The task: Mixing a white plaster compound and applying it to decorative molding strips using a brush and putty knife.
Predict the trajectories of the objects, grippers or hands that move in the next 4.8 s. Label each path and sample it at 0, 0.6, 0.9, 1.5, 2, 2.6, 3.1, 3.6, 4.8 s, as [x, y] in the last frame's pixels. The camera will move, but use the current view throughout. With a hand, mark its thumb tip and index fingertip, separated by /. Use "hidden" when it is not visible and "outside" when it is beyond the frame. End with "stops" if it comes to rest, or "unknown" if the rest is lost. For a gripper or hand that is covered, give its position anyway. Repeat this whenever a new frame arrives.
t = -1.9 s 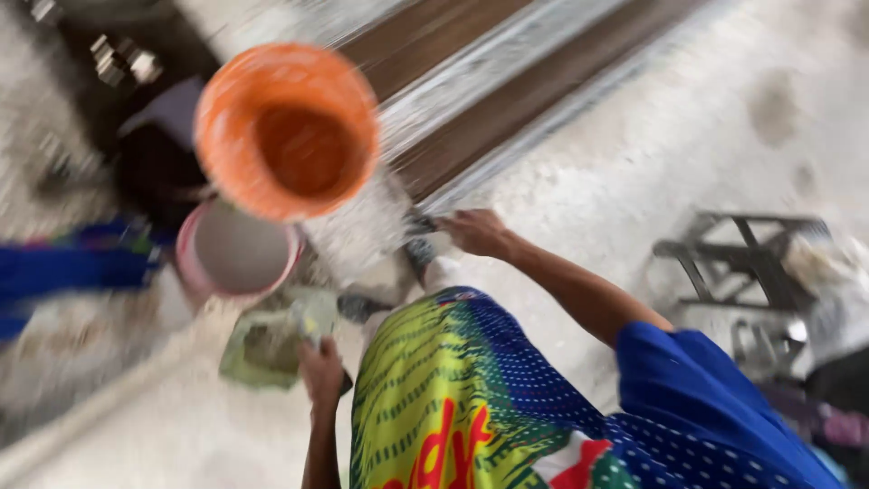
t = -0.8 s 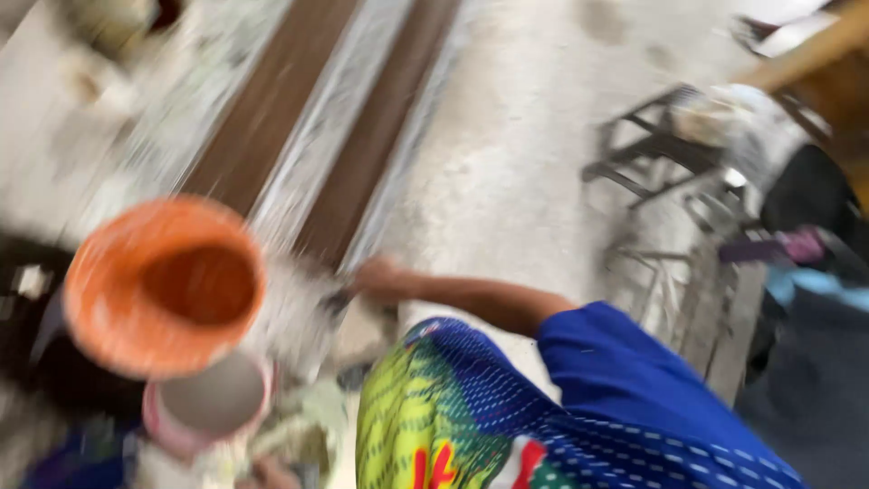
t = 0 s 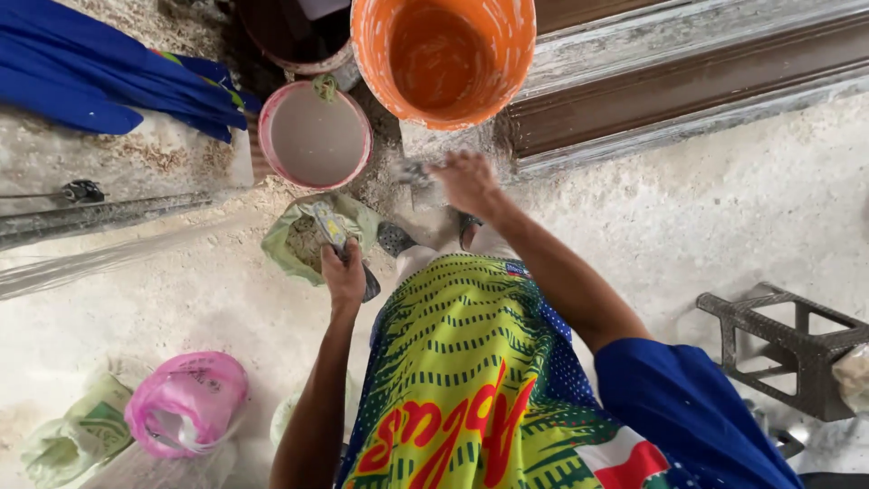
orange plastic bucket: [443, 49] [443, 49] [443, 49] [443, 49] [443, 49] [443, 49] [443, 49] [443, 49] [434, 218]
black-handled putty knife: [339, 244] [332, 243] [333, 251] [447, 242] [606, 189] [719, 54] [710, 39] [655, 121] [421, 215]
small pale-handled scraper: [424, 173] [414, 199] [440, 162] [550, 220] [747, 110] outside outside outside hidden
left hand: [351, 238]/[347, 252] [343, 241]/[341, 256] [343, 244]/[343, 257] [452, 256]/[444, 252] [584, 218]/[561, 195] [716, 72]/[701, 95] [710, 50]/[692, 75] [556, 166]/[513, 174] [373, 224]/[376, 186]
right hand: [455, 178]/[432, 169] [446, 211]/[433, 194] [452, 179]/[448, 171] [529, 232]/[538, 231] [681, 146]/[682, 160] outside outside [684, 143]/[670, 135] [441, 228]/[438, 224]

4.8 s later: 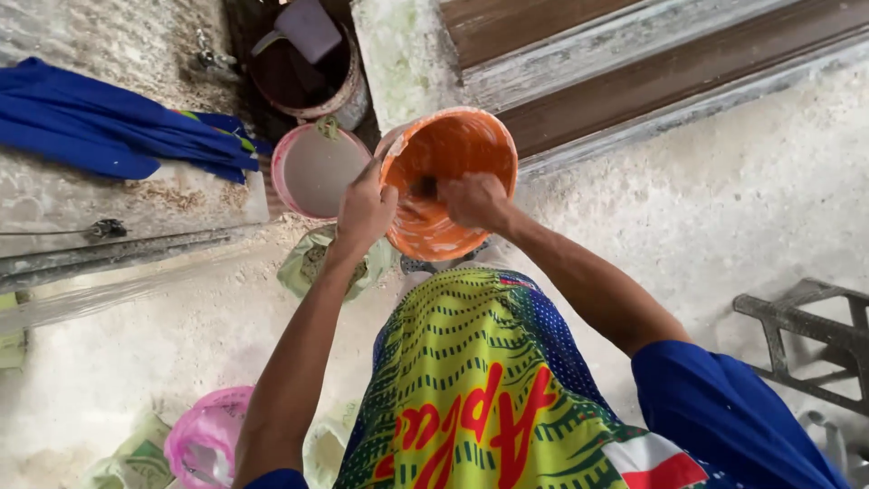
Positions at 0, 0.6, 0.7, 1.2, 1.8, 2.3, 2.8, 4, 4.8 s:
orange plastic bucket: [445, 182] [441, 187] [438, 182] [447, 189] [446, 190] [442, 192] [438, 178] [418, 166] [411, 158]
black-handled putty knife: [432, 187] [430, 155] [422, 159] [434, 191] [435, 184] [431, 160] [438, 154] [404, 205] [385, 206]
left hand: [385, 193]/[384, 155] [386, 184]/[396, 145] [388, 183]/[395, 152] [400, 185]/[413, 151] [397, 183]/[403, 145] [390, 186]/[395, 151] [393, 200]/[391, 162] [399, 215]/[368, 177] [381, 227]/[350, 185]
right hand: [454, 198]/[450, 195] [431, 175]/[425, 161] [439, 188]/[434, 182] [439, 210]/[437, 207] [441, 192]/[448, 183] [433, 184]/[428, 161] [447, 195]/[448, 164] [417, 224]/[415, 223] [406, 221]/[398, 224]

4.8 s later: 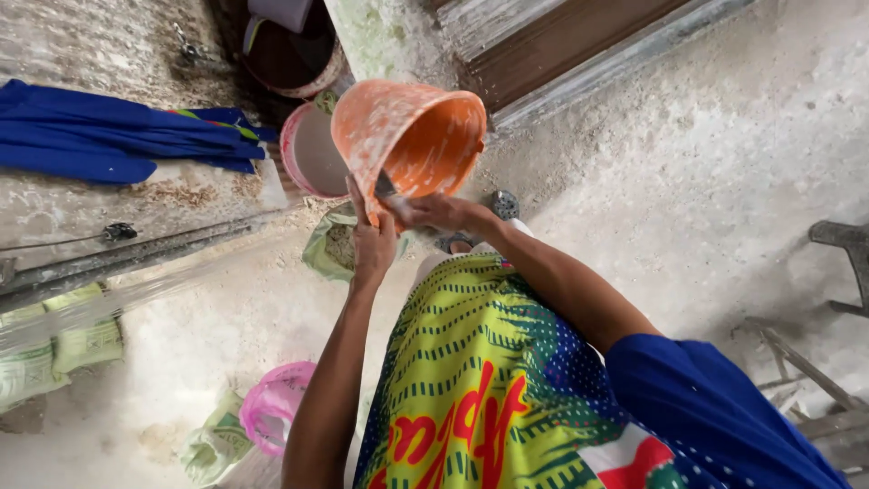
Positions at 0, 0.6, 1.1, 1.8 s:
black-handled putty knife: [392, 194] [404, 190] [460, 172] [480, 158]
left hand: [386, 219]/[350, 180] [389, 220]/[356, 181] [401, 215]/[365, 175] [414, 219]/[374, 185]
right hand: [415, 208]/[408, 211] [416, 198]/[418, 212] [467, 205]/[481, 195] [486, 201]/[486, 179]

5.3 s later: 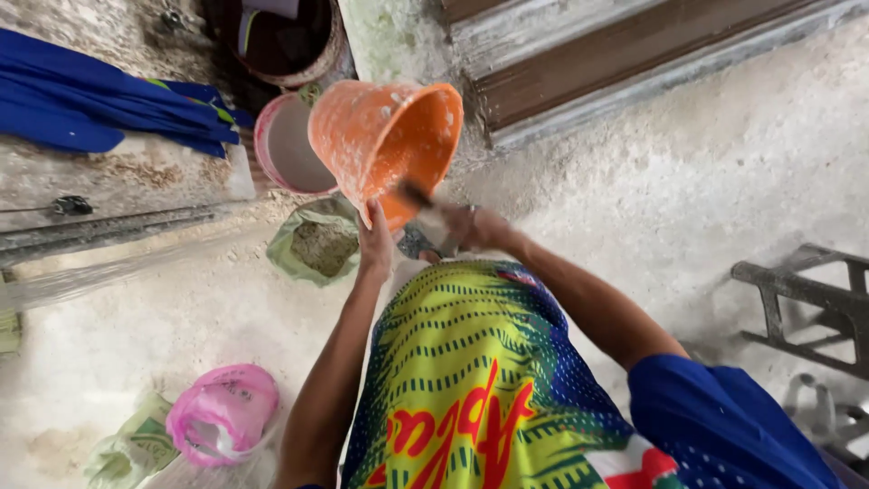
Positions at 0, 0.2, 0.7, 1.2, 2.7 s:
orange plastic bucket: [386, 147] [388, 149] [401, 172] [392, 174] [408, 139]
black-handled putty knife: [426, 205] [463, 162] [438, 221] [397, 249] [418, 214]
left hand: [370, 197]/[354, 201] [374, 187]/[345, 188] [388, 221]/[349, 208] [389, 224]/[382, 218] [397, 190]/[357, 173]
right hand: [448, 224]/[434, 200] [472, 194]/[466, 169] [462, 235]/[451, 220] [420, 258]/[417, 262] [432, 230]/[431, 222]

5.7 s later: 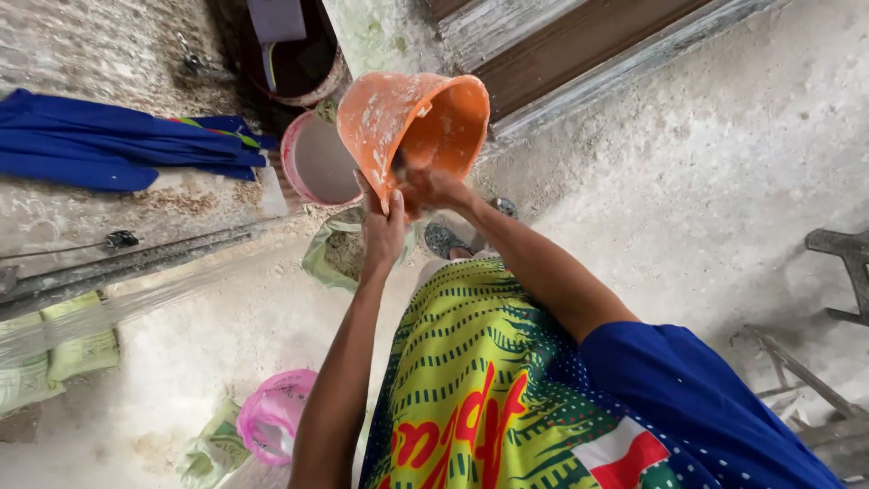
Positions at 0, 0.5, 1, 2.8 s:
orange plastic bucket: [413, 139] [396, 134] [382, 143] [402, 153]
black-handled putty knife: [405, 170] [395, 198] [399, 133] [430, 180]
left hand: [397, 187]/[354, 167] [388, 185]/[340, 166] [368, 193]/[326, 179] [384, 194]/[347, 175]
right hand: [420, 171]/[393, 177] [386, 177]/[387, 185] [422, 166]/[406, 141] [443, 194]/[429, 187]

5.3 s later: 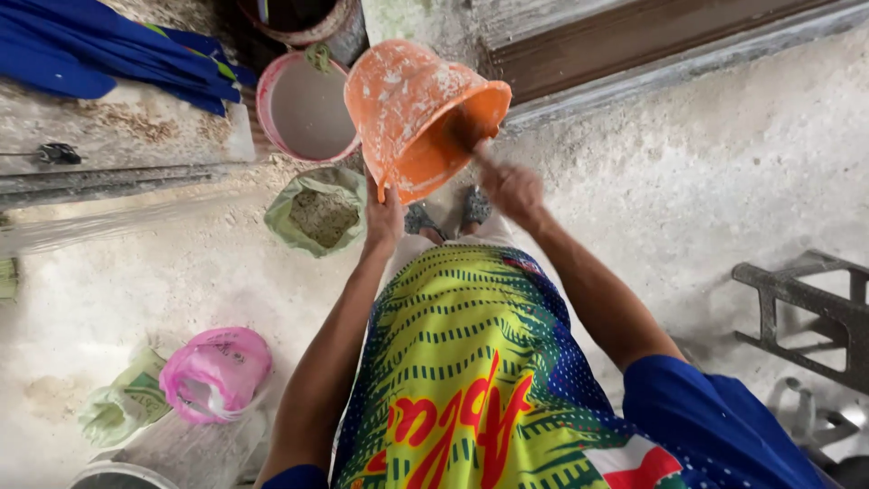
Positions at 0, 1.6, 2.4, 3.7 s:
orange plastic bucket: [424, 118] [401, 127] [348, 163] [345, 169]
black-handled putty knife: [475, 143] [412, 208] [402, 196] [453, 106]
left hand: [397, 182]/[368, 162] [394, 187]/[384, 184] [373, 213]/[381, 211] [368, 240]/[374, 231]
right hand: [494, 165]/[458, 156] [460, 208]/[431, 202] [428, 224]/[421, 190] [459, 145]/[453, 106]

